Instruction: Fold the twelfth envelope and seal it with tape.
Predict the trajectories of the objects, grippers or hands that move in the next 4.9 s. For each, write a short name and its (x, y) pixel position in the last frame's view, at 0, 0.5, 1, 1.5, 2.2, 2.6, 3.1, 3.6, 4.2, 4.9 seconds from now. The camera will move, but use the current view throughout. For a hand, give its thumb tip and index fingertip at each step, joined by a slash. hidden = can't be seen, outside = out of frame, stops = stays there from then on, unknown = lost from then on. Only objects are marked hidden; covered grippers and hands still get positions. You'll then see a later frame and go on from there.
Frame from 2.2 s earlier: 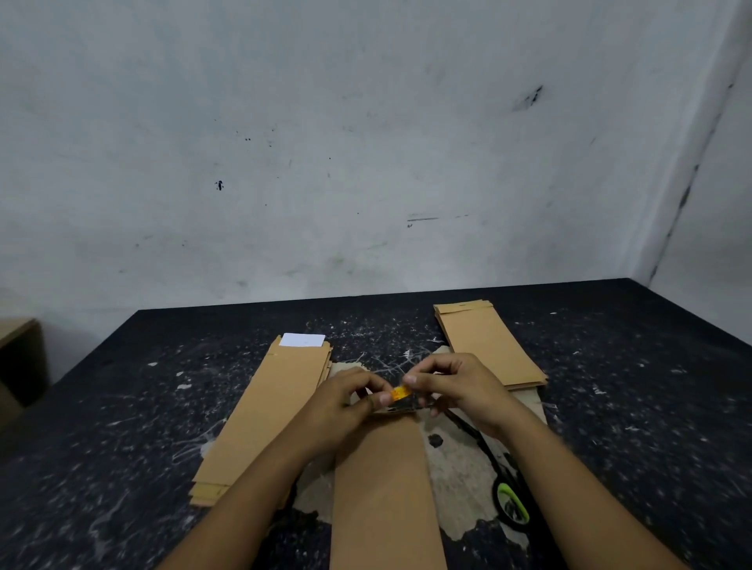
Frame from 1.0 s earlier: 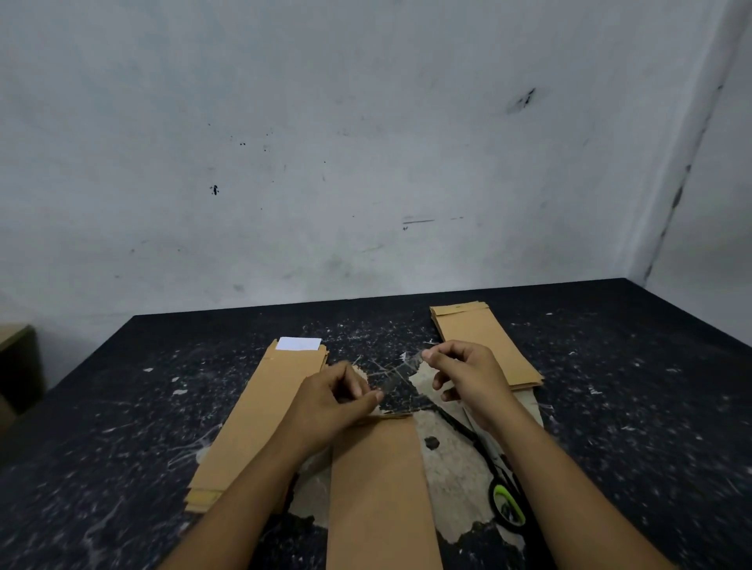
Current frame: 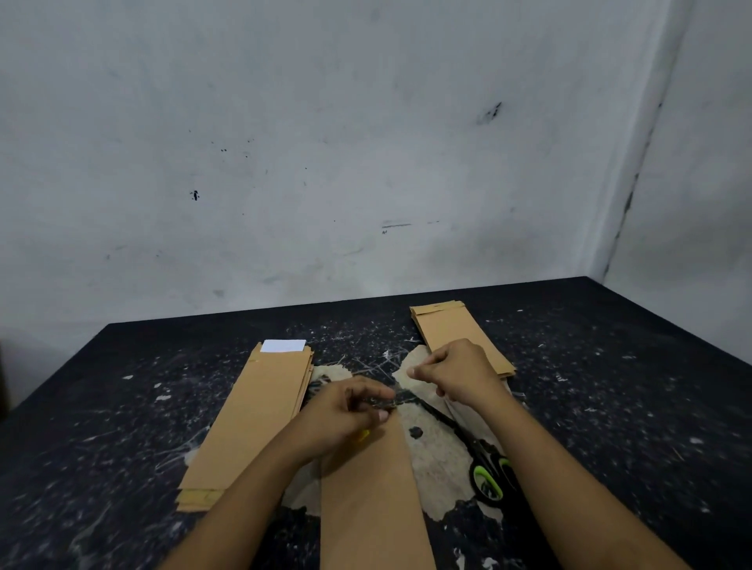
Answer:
small yellow tape roll: (362, 435) (365, 436) (354, 426) (352, 427) (357, 431) (351, 425) (370, 423) (368, 425) (389, 415) (433, 440)
black and green scissors: (484, 461) (481, 465) (484, 462) (455, 449) (448, 442) (481, 440) (490, 472) stops
strip of clear tape: hidden hidden hidden hidden hidden (377, 386) (383, 386) (385, 382) (383, 369) (373, 372)
left hand: (384, 414)/(394, 394) (377, 415)/(390, 383) (369, 409)/(386, 378) (369, 405)/(387, 376) (372, 410)/(390, 377) (365, 404)/(381, 370) (378, 399)/(386, 371) (383, 401)/(386, 369) (390, 404)/(380, 356) (367, 385)/(366, 360)
right hand: (406, 368)/(422, 377) (472, 469)/(491, 456) (491, 463)/(471, 452) (468, 467)/(444, 449) (457, 460)/(438, 440) (494, 462)/(494, 455) (441, 441)/(447, 421) (373, 419)/(372, 405) (386, 429)/(384, 405) (404, 416)/(412, 395)

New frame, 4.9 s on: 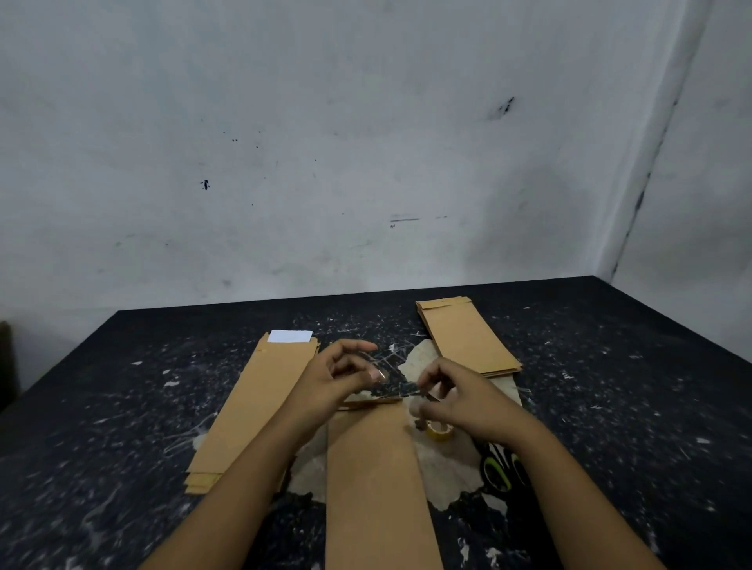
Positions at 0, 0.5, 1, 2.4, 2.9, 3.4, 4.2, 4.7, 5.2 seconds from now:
brown paper envelope: (378, 488) (378, 488) (378, 488) (375, 483) (376, 486) (379, 476) (384, 458) (390, 447) (389, 435)
strip of clear tape: (381, 363) (379, 371) (369, 366) (366, 407) (364, 411) (365, 404) (373, 387) hidden hidden
left hand: (374, 376)/(374, 350) (367, 380)/(369, 354) (358, 387)/(355, 355) (344, 411)/(333, 390) (347, 408)/(333, 397) (350, 400)/(347, 396) (345, 387)/(330, 365) (366, 380)/(351, 357) (353, 366)/(356, 363)
right hand: (410, 407)/(419, 386) (385, 378)/(384, 380) (378, 366)/(384, 368) (391, 400)/(401, 407) (390, 401)/(397, 406) (374, 391)/(381, 390) (398, 386)/(412, 363) (386, 378)/(404, 360) (402, 364)/(405, 352)

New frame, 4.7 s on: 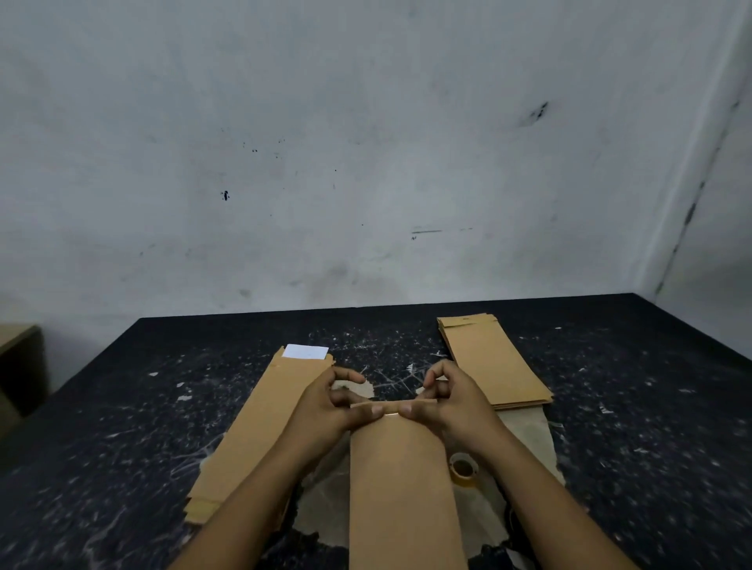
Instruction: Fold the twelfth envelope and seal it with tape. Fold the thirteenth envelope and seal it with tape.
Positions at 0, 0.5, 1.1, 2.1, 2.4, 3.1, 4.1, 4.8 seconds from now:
brown paper envelope: (403, 489) (403, 475) (387, 464) (492, 359) stops
brown paper envelope: (256, 423) (256, 423) (256, 423) (284, 421) (280, 423) (344, 439) (345, 468) (355, 474)
left hand: (380, 409)/(365, 382) (367, 392)/(371, 388) (357, 380)/(361, 393) (306, 390)/(257, 391) (290, 389)/(254, 389) (335, 387)/(331, 387) (359, 385)/(369, 391) (371, 395)/(369, 391)
right hand: (402, 407)/(422, 387) (419, 392)/(423, 379) (415, 389)/(413, 392) (506, 333)/(508, 337) (508, 335)/(510, 342) (384, 376)/(385, 379) (392, 383)/(395, 388) (402, 402)/(400, 387)

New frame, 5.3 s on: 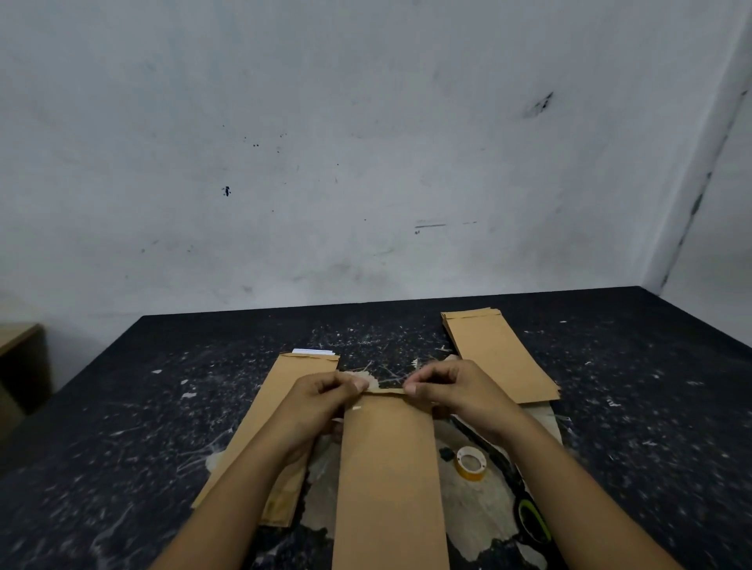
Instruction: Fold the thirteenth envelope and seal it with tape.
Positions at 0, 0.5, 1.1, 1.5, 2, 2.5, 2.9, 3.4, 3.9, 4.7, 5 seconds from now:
small yellow tape roll: (471, 463) (471, 463) (471, 463) (463, 445) (397, 396) (396, 398) (386, 402) hidden hidden (389, 446) (375, 442)
brown paper envelope: (390, 482) (389, 498) (387, 507) stops
left hand: (364, 383)/(374, 389) (356, 420)/(362, 407) (468, 484)/(476, 450) (451, 446)/(458, 445) (383, 402)/(394, 399) (390, 399)/(389, 404) (383, 401)/(375, 411) (388, 399)/(368, 416) (385, 408)/(399, 397) (406, 431)/(428, 417) (397, 428)/(419, 410)
right hand: (409, 389)/(404, 388) (413, 413)/(409, 402) (431, 378)/(431, 381) (428, 381)/(427, 384) (410, 377)/(401, 384) (414, 389)/(410, 391) (431, 374)/(430, 381) (445, 363)/(438, 362) (450, 368)/(443, 373) (501, 482)/(522, 473) (542, 536)/(554, 508)

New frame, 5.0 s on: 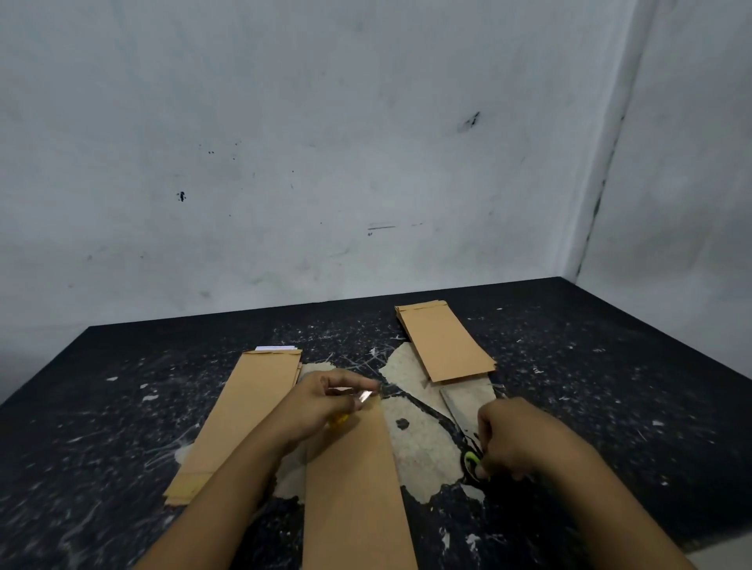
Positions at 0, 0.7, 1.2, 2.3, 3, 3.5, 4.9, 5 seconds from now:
small yellow tape roll: (338, 417) (336, 407) (340, 411) (334, 415) (352, 417) hidden (425, 425) (425, 425)
black and green scissors: (468, 447) (435, 433) (420, 428) (455, 430) (467, 453) hidden (458, 448) (458, 448)
strip of clear tape: hidden hidden hidden (363, 385) (372, 383) (379, 378) (355, 366) (352, 367)
left hand: (358, 403)/(376, 386) (353, 388)/(367, 370) (358, 393)/(372, 373) (351, 399)/(365, 372) (368, 398)/(376, 371) (379, 394)/(379, 366) (349, 369)/(347, 357) (345, 365)/(341, 353)
right hand: (480, 475)/(490, 454) (444, 452)/(425, 436) (433, 446)/(414, 432) (477, 432)/(466, 418) (457, 441)/(455, 422) (360, 416)/(366, 404) (362, 369)/(353, 380) (365, 368)/(359, 375)

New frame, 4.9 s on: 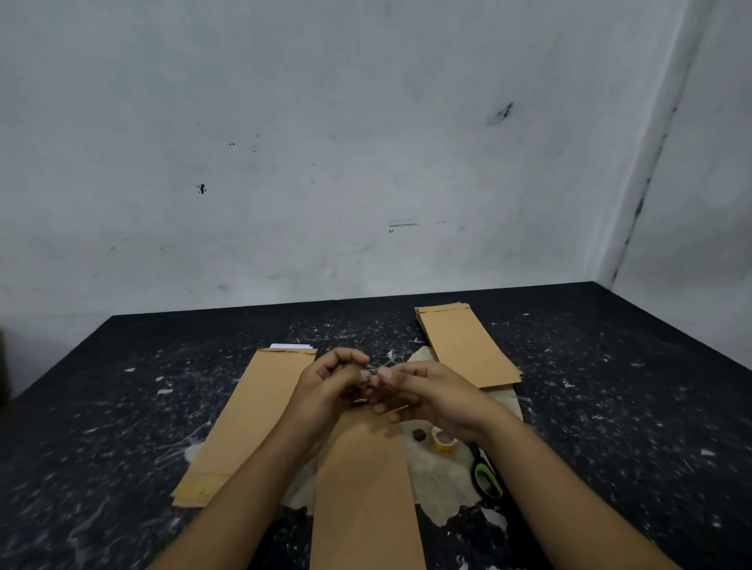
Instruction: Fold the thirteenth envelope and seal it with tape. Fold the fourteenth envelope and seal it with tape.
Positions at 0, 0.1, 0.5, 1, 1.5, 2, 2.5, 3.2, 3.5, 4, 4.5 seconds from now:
brown paper envelope: (365, 489) (365, 489) (365, 489) (365, 489) (366, 493) (366, 493) (368, 491) (373, 463) (388, 465) (376, 440) (455, 344)
strip of clear tape: (372, 374) (370, 374) (365, 376) (360, 385) (361, 401) (362, 411) (364, 411) (366, 383) (370, 383) hidden hidden
left hand: (366, 376)/(365, 363) (362, 372)/(359, 359) (347, 384)/(348, 377) (341, 385)/(342, 387) (341, 400)/(335, 387) (339, 405)/(338, 392) (345, 404)/(337, 400) (355, 380)/(337, 359) (342, 389)/(324, 364) (305, 369)/(286, 356) (298, 356)/(289, 356)
right hand: (380, 378)/(371, 388) (383, 376)/(377, 383) (380, 378)/(377, 378) (379, 382)/(375, 383) (388, 404)/(390, 400) (379, 410)/(387, 398) (381, 408)/(385, 401) (376, 385)/(386, 362) (400, 383)/(398, 355) (383, 425)/(379, 411) (462, 331)/(462, 329)

